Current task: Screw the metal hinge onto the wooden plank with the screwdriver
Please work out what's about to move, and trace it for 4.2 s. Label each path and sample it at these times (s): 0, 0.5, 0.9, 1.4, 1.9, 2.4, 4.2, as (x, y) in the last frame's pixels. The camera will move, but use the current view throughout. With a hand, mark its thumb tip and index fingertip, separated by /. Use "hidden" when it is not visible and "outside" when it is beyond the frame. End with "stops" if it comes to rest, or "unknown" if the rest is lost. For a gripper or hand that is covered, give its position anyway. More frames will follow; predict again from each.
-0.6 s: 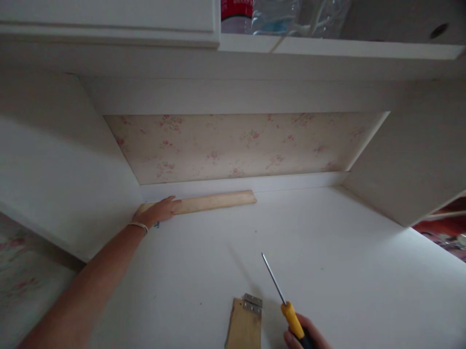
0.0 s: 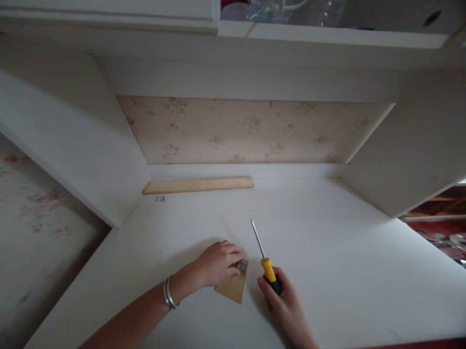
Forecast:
yellow and black screwdriver: (268, 268) (269, 274) (270, 271) (264, 269) (266, 264) (250, 253) (203, 206)
metal hinge: (241, 265) (227, 241) (200, 221) (170, 199) stops
small square wooden piece: (232, 284) (232, 284) (232, 284) (232, 284) (234, 282) (203, 222) (181, 196)
left hand: (241, 271)/(244, 266) (219, 245)/(223, 248) (165, 201)/(168, 201) (166, 206)/(172, 202) (228, 289)/(236, 264) (203, 230)/(208, 225) (241, 262)/(235, 233)
right hand: (261, 279)/(261, 275) (262, 287)/(261, 277) (264, 282)/(263, 275) (260, 280)/(260, 273) (262, 277)/(263, 269) (249, 267)/(254, 247) (222, 249)/(211, 239)

